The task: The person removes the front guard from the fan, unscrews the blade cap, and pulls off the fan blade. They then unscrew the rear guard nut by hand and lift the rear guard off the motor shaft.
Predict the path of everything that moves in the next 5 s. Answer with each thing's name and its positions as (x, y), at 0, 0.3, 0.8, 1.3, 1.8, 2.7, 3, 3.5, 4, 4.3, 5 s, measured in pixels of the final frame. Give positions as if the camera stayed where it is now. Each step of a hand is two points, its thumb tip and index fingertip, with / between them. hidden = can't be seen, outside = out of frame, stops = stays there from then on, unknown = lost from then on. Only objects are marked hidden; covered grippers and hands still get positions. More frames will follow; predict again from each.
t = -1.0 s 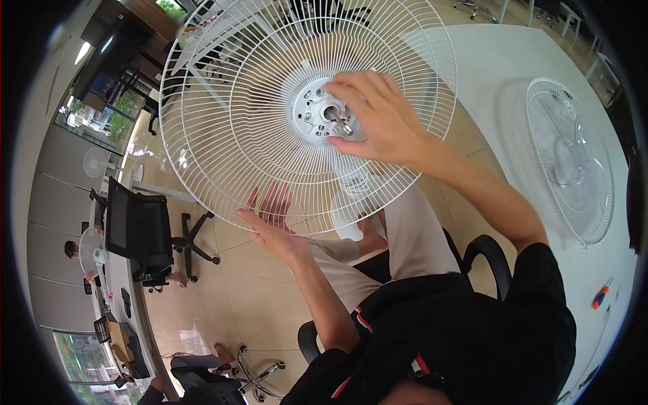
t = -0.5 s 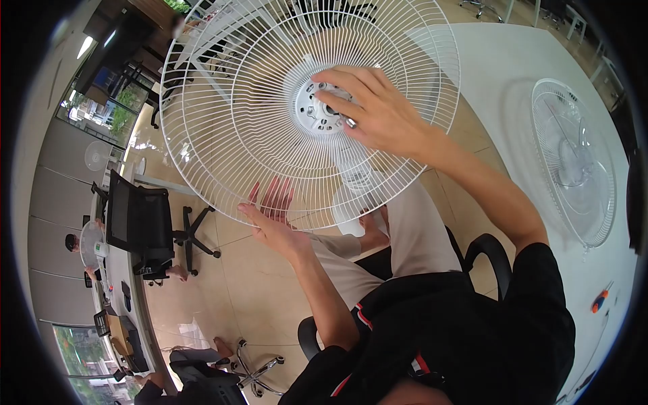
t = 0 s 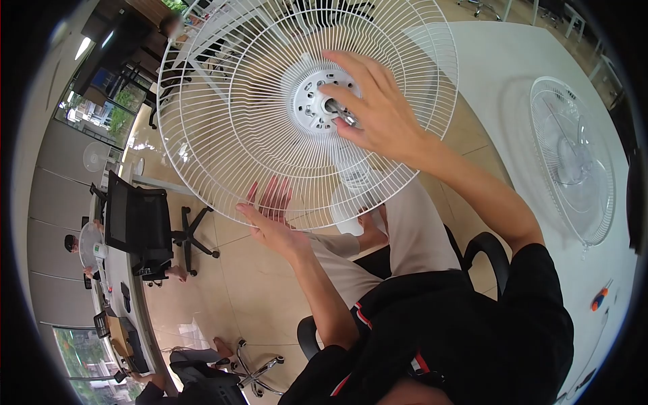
white plastic guard nut: (331, 105) (331, 105) (330, 107) (330, 108) (330, 105) (329, 105) (330, 106) (334, 109) (338, 126) (394, 139) (606, 204)
white wire rear fan guard: (321, 102) (321, 102) (321, 103) (322, 104) (321, 103) (320, 102) (321, 103) (320, 103) (314, 100) (318, 113) (315, 114)
left hand: (237, 206)/(255, 186) (236, 207)/(254, 185) (236, 207)/(254, 186) (237, 207)/(254, 186) (237, 207)/(255, 188) (238, 206)/(254, 185) (238, 207)/(254, 186) (237, 207)/(255, 186) (238, 209)/(254, 187) (242, 219)/(253, 198) (241, 216)/(255, 192)
right hand: (341, 126)/(332, 94) (342, 127)/(330, 90) (331, 141)/(324, 96) (329, 144)/(324, 101) (332, 132)/(333, 84) (332, 144)/(325, 97) (335, 138)/(326, 92) (335, 136)/(335, 89) (349, 144)/(349, 107) (410, 160)/(433, 111) (603, 199)/(609, 202)

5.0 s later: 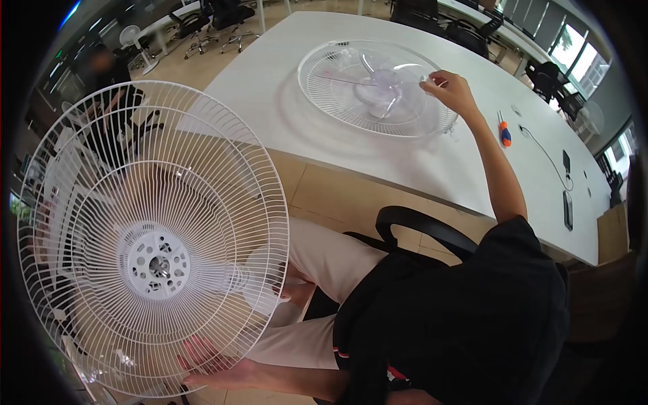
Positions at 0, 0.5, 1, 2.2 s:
white plastic guard nut: (429, 83) (398, 113) hidden hidden
white wire rear fan guard: (158, 263) (153, 271) (242, 141) (371, 68)
left hand: (185, 381)/(179, 354) (183, 382)/(175, 355) (197, 359)/(195, 304) (282, 247)/(283, 219)
right hand: (423, 84)/(431, 78) (400, 88)/(410, 87) (461, 120)/(395, 91) (429, 97)/(424, 98)

